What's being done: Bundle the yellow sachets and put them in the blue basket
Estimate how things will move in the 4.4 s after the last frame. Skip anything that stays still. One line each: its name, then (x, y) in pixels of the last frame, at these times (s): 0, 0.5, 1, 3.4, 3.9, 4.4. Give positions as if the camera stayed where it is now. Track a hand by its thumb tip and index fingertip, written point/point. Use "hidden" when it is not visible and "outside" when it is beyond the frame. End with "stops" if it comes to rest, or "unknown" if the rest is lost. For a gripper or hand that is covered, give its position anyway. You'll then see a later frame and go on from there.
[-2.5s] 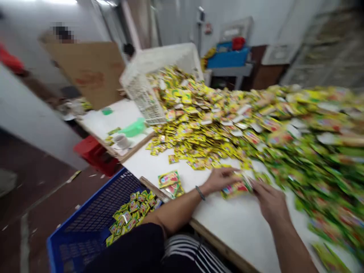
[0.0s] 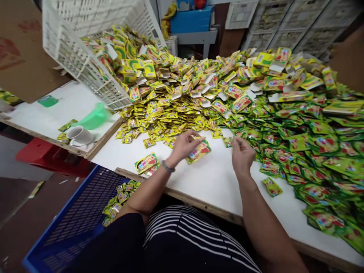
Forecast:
yellow-green printed carton: (198, 152) (156, 162) (160, 173) (92, 186) hidden hidden
yellow-green printed carton: (146, 163) (146, 163) (150, 182) (79, 207) hidden hidden
yellow-green printed carton: (151, 171) (151, 171) (152, 189) hidden hidden hidden
green sachet: (228, 142) (221, 160) (219, 161) hidden (225, 149) (224, 144)
small yellow sachet: hidden hidden hidden hidden (204, 140) (214, 143)
left hand: (203, 139)/(198, 140) (160, 164)/(154, 158) (156, 188)/(158, 174) (103, 183)/(89, 168) (201, 141)/(196, 137) (218, 147)/(212, 140)
right hand: (232, 141)/(230, 137) (215, 155)/(220, 150) (215, 159)/(220, 153) unknown

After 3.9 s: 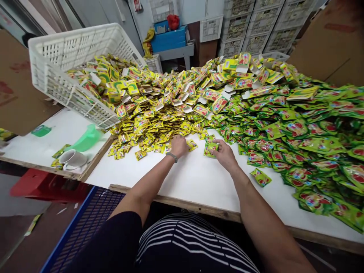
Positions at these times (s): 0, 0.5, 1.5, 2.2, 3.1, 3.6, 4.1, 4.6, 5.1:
yellow-green printed carton: hidden hidden (181, 88) (197, 105) (197, 166) (198, 164) (197, 159) (193, 156) (193, 158)
green sachet: (211, 149) (209, 145) (218, 144) (220, 140) (207, 153) (205, 155) hidden hidden hidden
small yellow sachet: (192, 145) (199, 146) (210, 143) (212, 140) hidden hidden hidden hidden hidden
left hand: (189, 146)/(185, 143) (202, 149)/(197, 143) (183, 84)/(177, 85) (196, 113)/(195, 106) (205, 168)/(205, 156) (205, 165)/(205, 154) (204, 159)/(202, 155) (196, 148)/(191, 142) (197, 152)/(190, 145)
right hand: (208, 148)/(211, 143) (206, 145)/(209, 138) (213, 142)/(215, 140) (216, 140)/(221, 135) (207, 153)/(203, 150) (207, 156)/(204, 153) (203, 150)/(201, 146) (197, 149)/(197, 147) (198, 148)/(196, 151)

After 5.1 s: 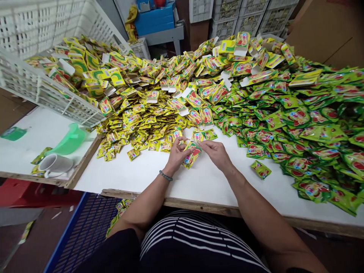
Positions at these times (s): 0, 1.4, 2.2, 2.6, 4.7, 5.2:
yellow-green printed carton: (191, 155) (193, 155) (188, 157) (190, 175) stops
green sachet: (210, 134) (210, 134) (210, 134) (210, 136) (212, 146) (211, 142)
left hand: (195, 149)/(187, 141) (194, 146)/(192, 141) (191, 145)/(192, 140) (197, 152)/(195, 153) (173, 154)/(170, 150) (177, 144)/(174, 133)
right hand: (196, 145)/(194, 147) (197, 144)/(193, 142) (194, 151)/(190, 147) (210, 137)/(207, 139) (208, 148)/(213, 142) (210, 141)/(216, 135)

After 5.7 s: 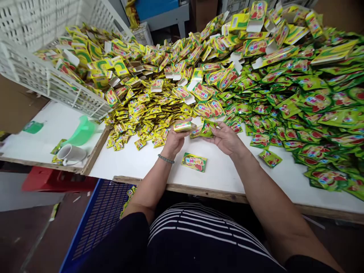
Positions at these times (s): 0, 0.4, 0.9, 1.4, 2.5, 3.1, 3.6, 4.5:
yellow-green printed carton: (183, 127) (193, 135) (195, 132) (193, 141) (152, 143) (175, 146) stops
small yellow sachet: hidden hidden hidden hidden (180, 139) (194, 132) hidden hidden
left hand: (192, 131)/(191, 124) (194, 134)/(194, 124) (193, 124)/(190, 116) (203, 139)/(201, 132) (165, 134)/(164, 133) (187, 143)/(187, 137) (184, 142)/(185, 136) unknown
right hand: (211, 129)/(215, 123) (208, 128)/(213, 123) (203, 130)/(205, 128) (207, 128)/(210, 125) (178, 142)/(182, 140) (190, 136)/(196, 137) (187, 134)/(191, 135) (185, 137)/(185, 131)

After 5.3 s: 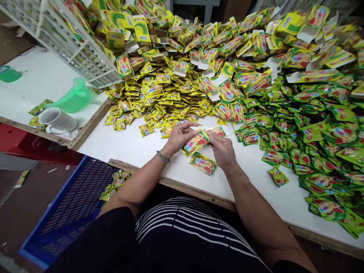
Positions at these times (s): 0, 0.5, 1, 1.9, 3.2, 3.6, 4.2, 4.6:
yellow-green printed carton: (203, 164) (204, 171) (149, 167) (157, 167) hidden hidden hidden hidden
yellow-green printed carton: (195, 143) (209, 165) (150, 160) stops
yellow-green printed carton: (217, 133) (217, 133) (217, 133) (228, 133) (218, 126) (236, 131) (235, 131) (216, 128)
green sachet: hidden hidden (238, 138) (243, 137) (242, 133) (252, 133) (246, 129) (242, 132)
left hand: (202, 132)/(201, 127) (217, 175)/(225, 159) (164, 158)/(166, 146) (231, 135)/(219, 133) (222, 133)/(216, 123) (242, 136)/(225, 134) (249, 139)/(233, 129) (219, 137)/(212, 119)
right hand: (208, 136)/(201, 132) (241, 123)/(235, 123) (231, 143)/(238, 136) (244, 134)/(242, 130) (244, 129)/(242, 128) (254, 128)/(252, 129) (245, 127)/(241, 130) (245, 128)/(247, 132)

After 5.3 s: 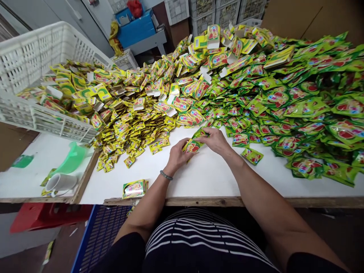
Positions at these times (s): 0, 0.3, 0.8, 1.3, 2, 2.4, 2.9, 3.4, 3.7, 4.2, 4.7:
yellow-green printed carton: (191, 148) (186, 153) (186, 156) (187, 153) (187, 155) (186, 155) (186, 156) (183, 152) (180, 152) (183, 152) (184, 152)
green sachet: (200, 135) (194, 139) (192, 142) (191, 141) hidden hidden hidden hidden hidden hidden hidden
left hand: (197, 153)/(191, 141) (192, 152)/(189, 146) (195, 160)/(192, 155) (196, 158)/(192, 154) (195, 160)/(193, 156) (194, 153)/(192, 150) (194, 153)/(193, 150) (189, 146)/(184, 141) (183, 144)/(177, 139) (185, 145)/(180, 138) (185, 145)/(181, 139)
right hand: (194, 137)/(199, 139) (189, 141)/(193, 143) (191, 145)/(190, 139) (192, 140)/(193, 143) (188, 144)/(187, 148) (189, 143)/(191, 145) (187, 143)/(188, 149) (186, 142)/(187, 138) (183, 143)/(184, 140) (184, 142)/(184, 138) (186, 140)/(186, 140)

